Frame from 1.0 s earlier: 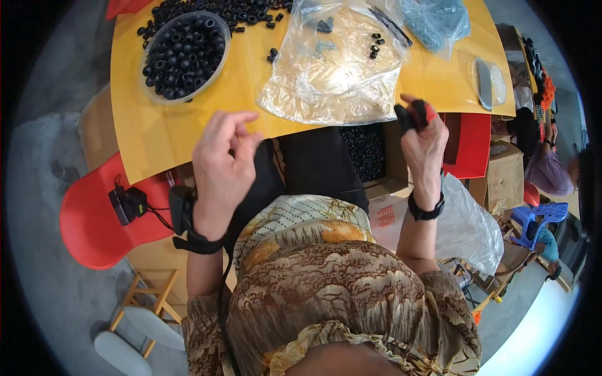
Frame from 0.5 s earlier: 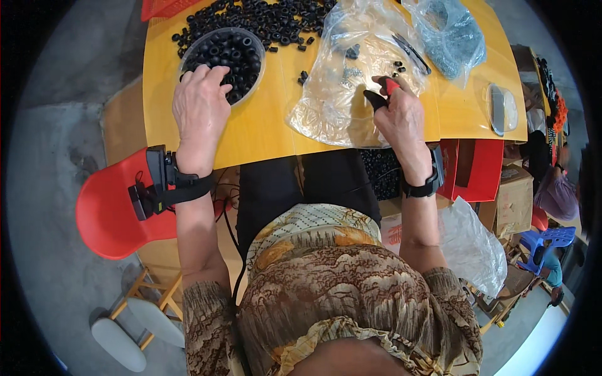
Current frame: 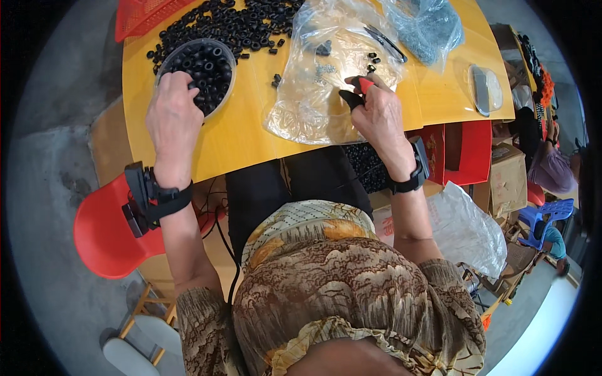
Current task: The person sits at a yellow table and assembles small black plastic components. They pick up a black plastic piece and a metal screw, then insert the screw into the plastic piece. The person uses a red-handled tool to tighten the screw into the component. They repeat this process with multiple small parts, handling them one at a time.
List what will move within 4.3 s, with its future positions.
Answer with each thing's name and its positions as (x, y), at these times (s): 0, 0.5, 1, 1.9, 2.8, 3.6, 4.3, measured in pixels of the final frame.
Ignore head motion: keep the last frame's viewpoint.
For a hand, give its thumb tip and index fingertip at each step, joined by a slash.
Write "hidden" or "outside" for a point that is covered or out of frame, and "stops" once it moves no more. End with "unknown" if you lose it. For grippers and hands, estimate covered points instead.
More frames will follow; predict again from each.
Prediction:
round black plastic shell: hidden (280, 152) (288, 136) hidden (303, 112) (294, 157) (310, 169)
small metal spring: hidden hidden (344, 86) (321, 106) (344, 118) (320, 162) (318, 170)
left hand: (187, 89)/(186, 83) (278, 155)/(285, 141) (301, 130)/(304, 127) (313, 95)/(315, 105) (298, 108)/(315, 94) (300, 158)/(299, 145) (307, 170)/(315, 162)
right hand: (357, 97)/(356, 93) (347, 81)/(342, 71) (347, 94)/(346, 85) (326, 109)/(331, 91) (346, 121)/(347, 114) (325, 169)/(321, 158) (329, 170)/(325, 165)

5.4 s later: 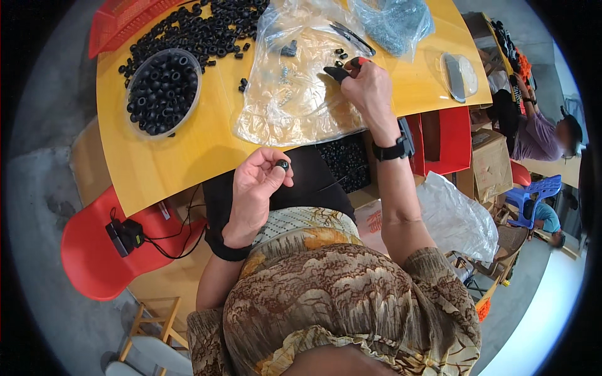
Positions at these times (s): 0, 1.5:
small black plastic insert: (339, 64) (294, 179)
right hand: (339, 72)/(352, 76) (291, 191)/(292, 172)

